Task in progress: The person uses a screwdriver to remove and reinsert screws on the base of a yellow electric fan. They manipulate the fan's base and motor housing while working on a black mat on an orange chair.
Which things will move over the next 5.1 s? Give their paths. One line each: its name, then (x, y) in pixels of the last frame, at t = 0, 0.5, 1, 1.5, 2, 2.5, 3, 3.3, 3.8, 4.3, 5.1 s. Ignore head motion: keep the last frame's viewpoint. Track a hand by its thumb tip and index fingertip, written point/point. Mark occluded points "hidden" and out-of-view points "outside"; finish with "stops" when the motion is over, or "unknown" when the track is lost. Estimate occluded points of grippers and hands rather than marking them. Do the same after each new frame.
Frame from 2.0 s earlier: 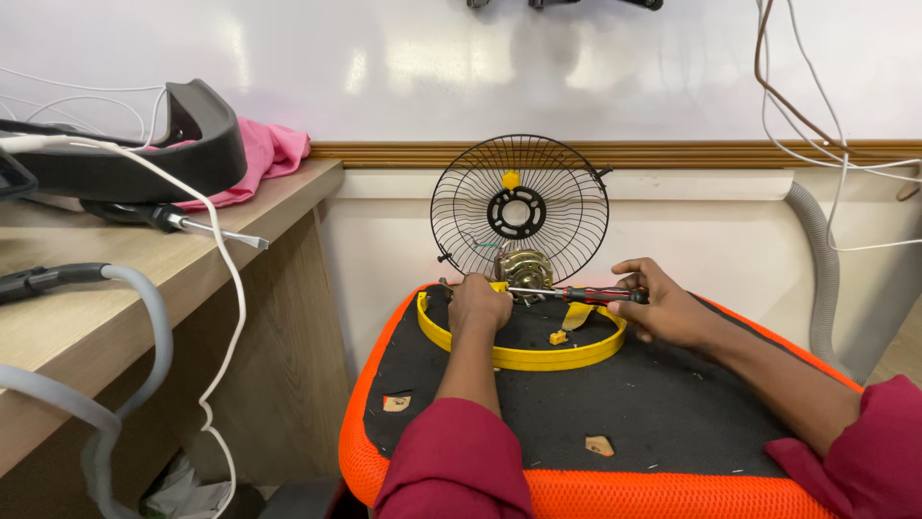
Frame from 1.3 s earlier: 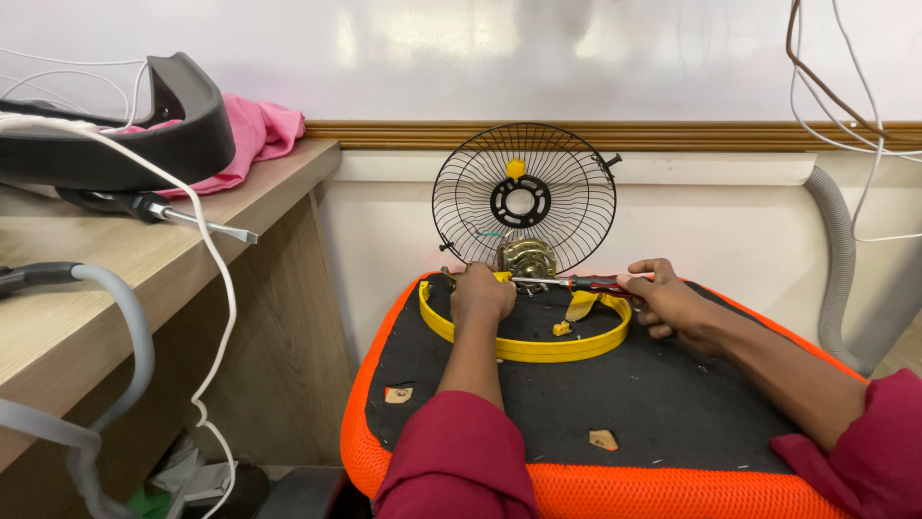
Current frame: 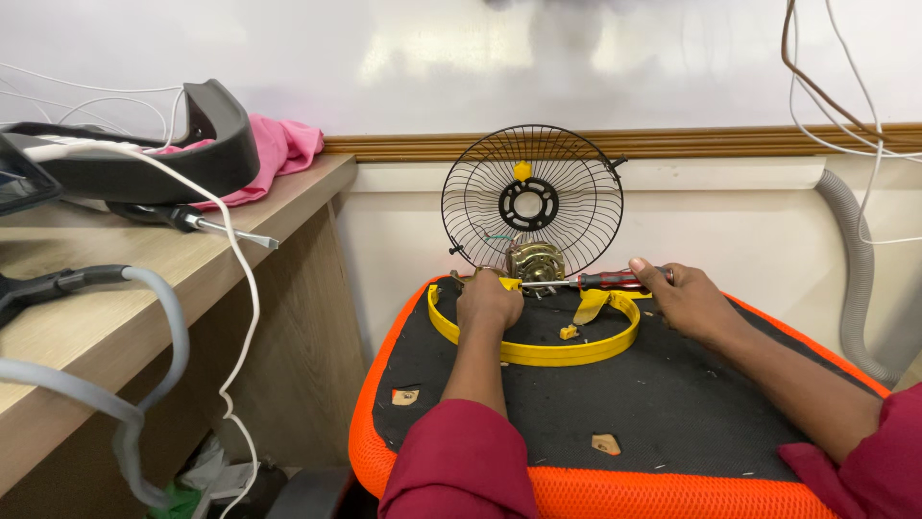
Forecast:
yellow plastic housing block: (509, 284) (506, 285) (506, 282) (504, 284) (503, 283) (499, 279) (492, 264) (495, 273) (493, 266) (492, 270) (516, 265)
left hand: (512, 296)/(497, 281) (510, 297)/(494, 285) (509, 296)/(494, 286) (507, 297)/(490, 283) (506, 295)/(491, 283) (503, 295)/(491, 278) (503, 276)/(477, 259) (500, 286)/(482, 271) (498, 281)/(476, 256) (491, 275)/(468, 256) (498, 245)/(489, 260)
right hand: (635, 263)/(652, 292) (627, 270)/(642, 275) (623, 277)/(642, 241) (621, 271)/(640, 279) (615, 273)/(632, 264) (626, 276)/(648, 268) (621, 261)/(633, 301) (619, 267)/(632, 272) (623, 266)/(632, 280) (640, 250)/(649, 282) (642, 256)/(656, 276)

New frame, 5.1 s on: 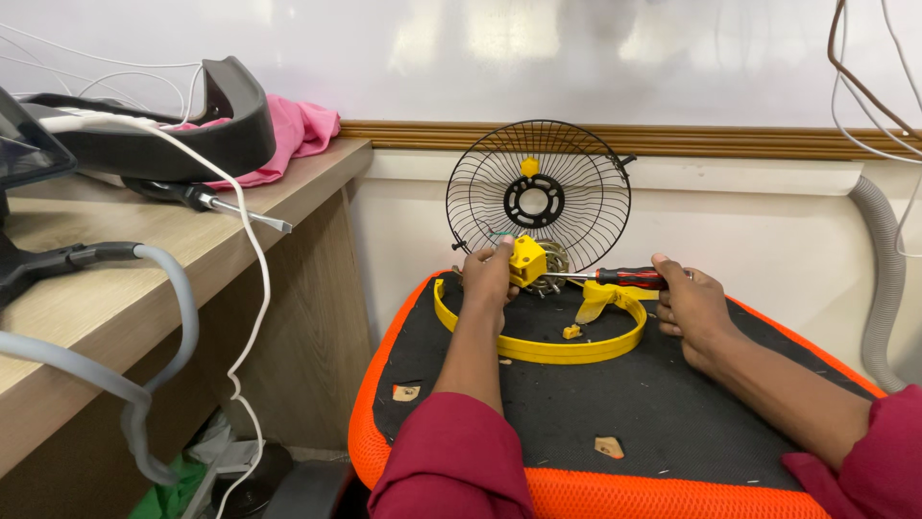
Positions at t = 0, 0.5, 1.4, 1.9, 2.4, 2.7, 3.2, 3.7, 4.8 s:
red and black screwdriver: (614, 277) (635, 257) (613, 260) (607, 261) (616, 266) (602, 264) (609, 273) (597, 271) (599, 277)
yellow plastic housing block: (526, 261) (517, 264) (514, 269) (511, 266) (519, 267) (508, 268) (521, 274) (509, 272) (513, 274)
left hand: (510, 239)/(499, 254) (485, 231)/(511, 249) (527, 274)/(502, 252) (527, 270)/(503, 262) (533, 275)/(504, 258) (525, 279)/(495, 267) (528, 290)/(501, 268) (521, 289)/(484, 272) (524, 292)/(499, 275)
right hand: (657, 258)/(670, 280) (695, 250)/(694, 275) (657, 245)/(656, 267) (649, 243)/(649, 259) (660, 246)/(658, 262) (638, 256)/(642, 253) (649, 252)/(651, 263) (637, 263)/(637, 259) (640, 260)/(637, 271)

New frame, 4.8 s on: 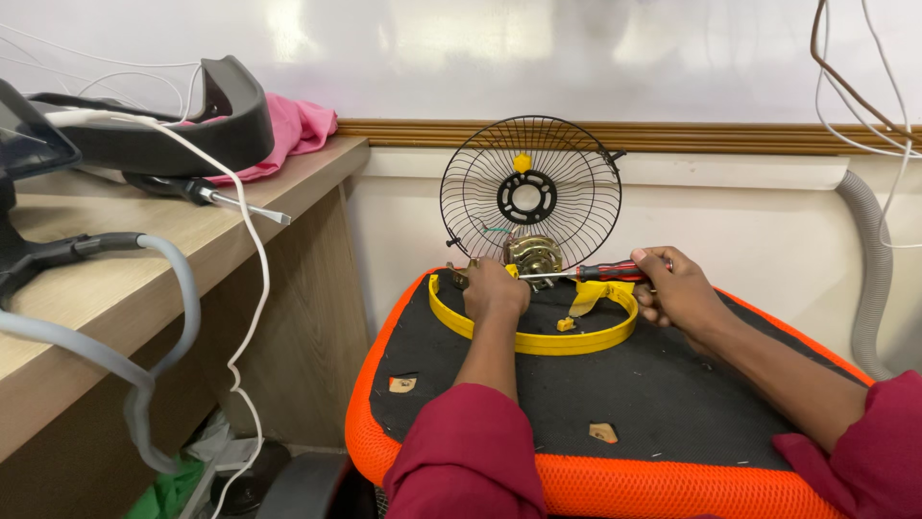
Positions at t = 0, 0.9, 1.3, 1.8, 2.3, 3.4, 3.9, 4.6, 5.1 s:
right hand: (635, 255)/(632, 266) (656, 255)/(644, 273) (649, 260)/(638, 255) (661, 261)/(645, 264) (648, 261)/(640, 264) (645, 260)/(632, 267) (649, 254)/(642, 257) (638, 264)/(628, 264) (645, 270)/(635, 263)

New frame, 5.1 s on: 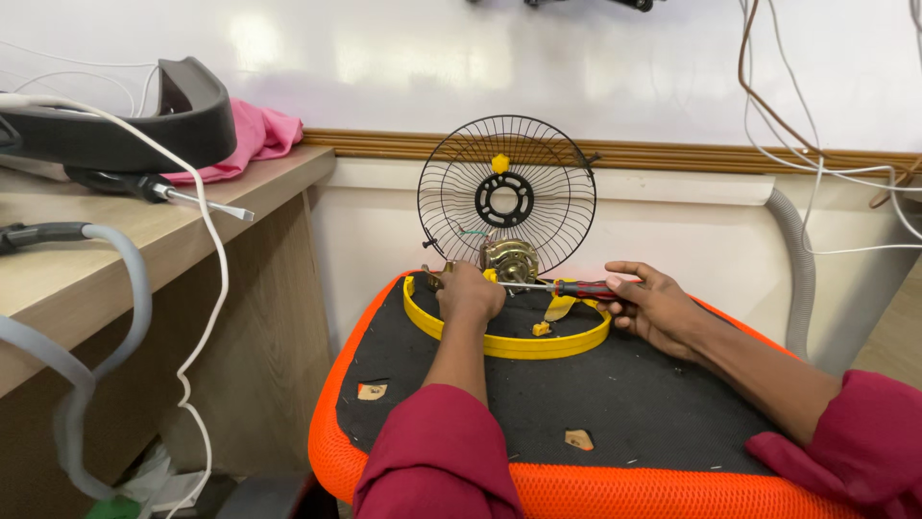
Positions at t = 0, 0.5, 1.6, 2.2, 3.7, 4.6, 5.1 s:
red and black screwdriver: (569, 288) (574, 285) (588, 284) (589, 286) (595, 284) (595, 284) (586, 289)
yellow plastic housing block: (488, 275) (487, 277) (508, 271) stops
black wire fan grille with motor: (506, 199) (506, 199) (506, 199) (521, 200) (539, 248) stops
left hand: (492, 291)/(469, 274) (490, 297)/(472, 277) (511, 286)/(488, 269) (513, 288)/(485, 269) (513, 285)/(495, 272) (512, 285)/(501, 278) (506, 286)/(494, 279)
right hand: (614, 276)/(604, 270) (612, 276)/(612, 281) (628, 270)/(629, 287) (632, 274)/(630, 292) (636, 265)/(640, 290) (658, 261)/(636, 286) (621, 275)/(632, 298)

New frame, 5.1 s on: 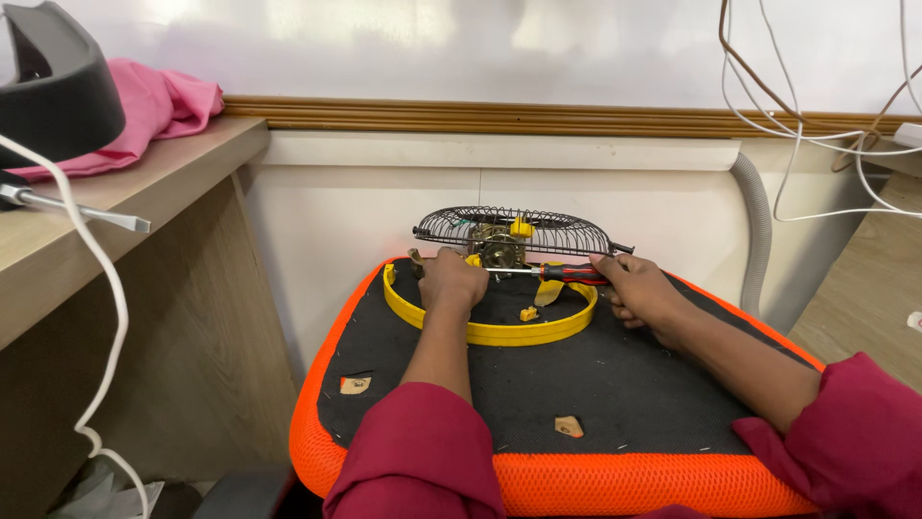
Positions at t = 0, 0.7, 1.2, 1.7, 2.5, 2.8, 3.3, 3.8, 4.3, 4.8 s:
black wire fan grille with motor: (514, 235) (523, 236) (520, 232) (522, 238) (530, 236) (533, 235) (531, 227) (533, 233) stops

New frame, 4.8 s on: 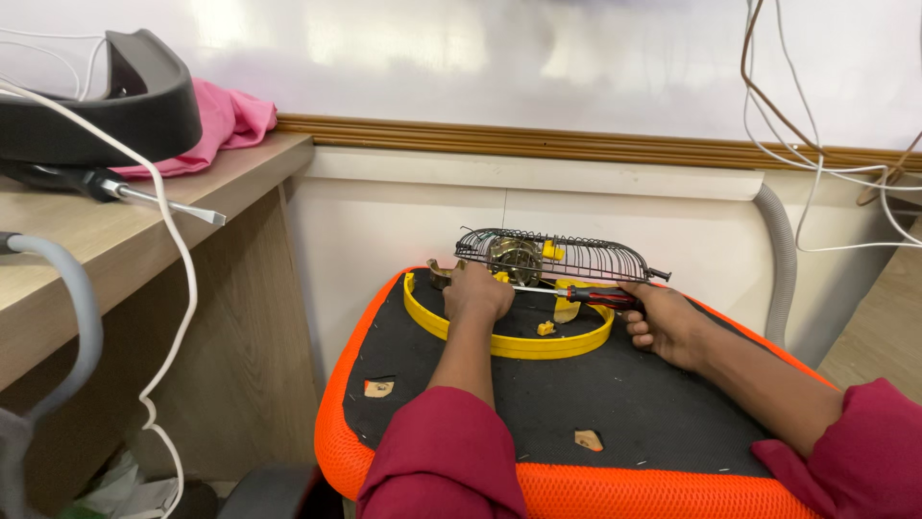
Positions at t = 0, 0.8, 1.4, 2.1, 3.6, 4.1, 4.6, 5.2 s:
red and black screwdriver: (582, 294) (579, 298) (582, 296) (582, 295) (608, 262) (628, 255) (629, 256) (622, 239)
yellow plastic housing block: (500, 278) (499, 281) (500, 280) (501, 277) (514, 261) (533, 246) (528, 241) (516, 235)
black wire fan grille with motor: (553, 257) (553, 257) (555, 255) (558, 254) (554, 243) (558, 244) (572, 248) (566, 246)
left hand: (500, 289)/(479, 276) (500, 292)/(481, 282) (502, 291)/(481, 278) (503, 290)/(481, 279) (525, 275)/(503, 270) (542, 258)/(515, 256) (538, 253)/(519, 227) (529, 244)/(509, 223)
right hand: (626, 285)/(624, 300) (619, 285)/(621, 303) (621, 284)/(620, 304) (622, 283)/(622, 302) (655, 244)/(659, 256) (685, 229)/(686, 249) (727, 223)/(668, 247) (625, 254)/(632, 247)

